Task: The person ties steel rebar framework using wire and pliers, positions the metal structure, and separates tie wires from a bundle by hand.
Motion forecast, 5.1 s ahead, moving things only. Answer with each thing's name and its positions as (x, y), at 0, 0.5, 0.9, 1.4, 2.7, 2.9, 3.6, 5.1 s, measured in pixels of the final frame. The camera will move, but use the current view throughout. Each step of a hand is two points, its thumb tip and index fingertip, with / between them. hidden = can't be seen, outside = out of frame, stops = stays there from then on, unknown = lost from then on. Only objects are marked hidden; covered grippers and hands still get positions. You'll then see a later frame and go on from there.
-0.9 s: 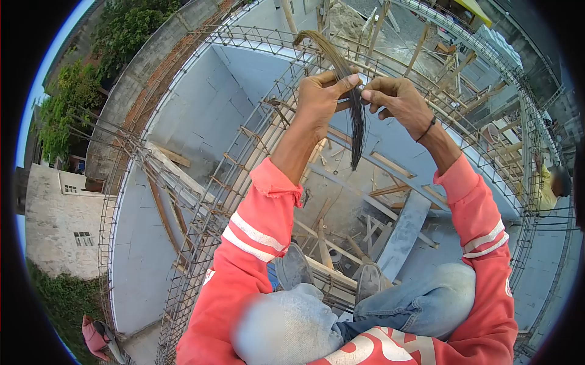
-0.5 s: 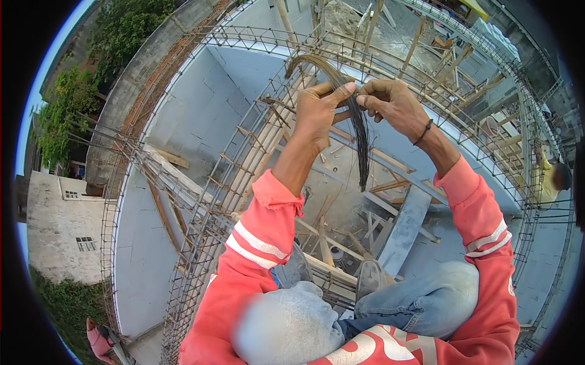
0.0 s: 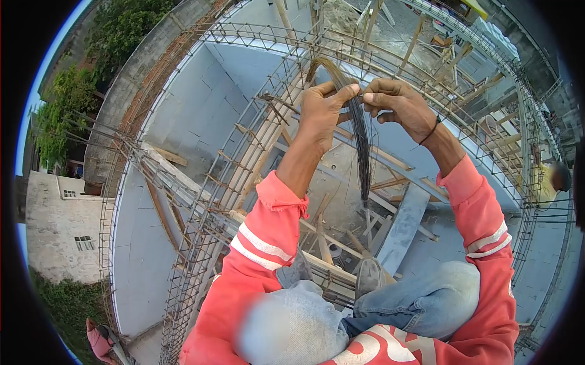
bundle of tie wires: (352, 100) (352, 102) (348, 95) (325, 86) (389, 126) (411, 147) (492, 97) (425, 109)
single thin tie wire: hidden (374, 132) (375, 131) hidden hidden (389, 142) (378, 190) (366, 157)
left hand: (357, 87)/(356, 87) (358, 91)/(356, 89) (356, 88)/(354, 89) (334, 82)/(335, 83) (387, 109)/(387, 116) (388, 139)/(381, 153) (358, 191)/(360, 190) (335, 153)/(335, 151)
right hand: (366, 96)/(367, 102) (367, 100)/(370, 110) (369, 91)/(371, 96) outside (381, 129)/(384, 146) (400, 143)/(400, 156) (493, 80)/(483, 86) (398, 165)/(393, 161)

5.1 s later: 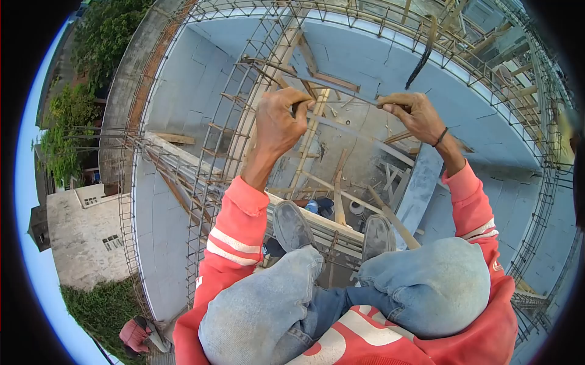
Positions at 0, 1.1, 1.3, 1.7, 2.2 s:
single thin tie wire: (346, 101) (287, 161) (280, 158) (295, 142) (255, 178)
left hand: (306, 102)/(307, 100) (280, 164)/(281, 161) (260, 170)/(260, 166) (206, 172)/(202, 173) (234, 184)/(240, 177)
right hand: (387, 107)/(382, 104) (297, 162)/(298, 158) (301, 153)/(303, 149) (266, 136)/(273, 136) (266, 180)/(268, 180)

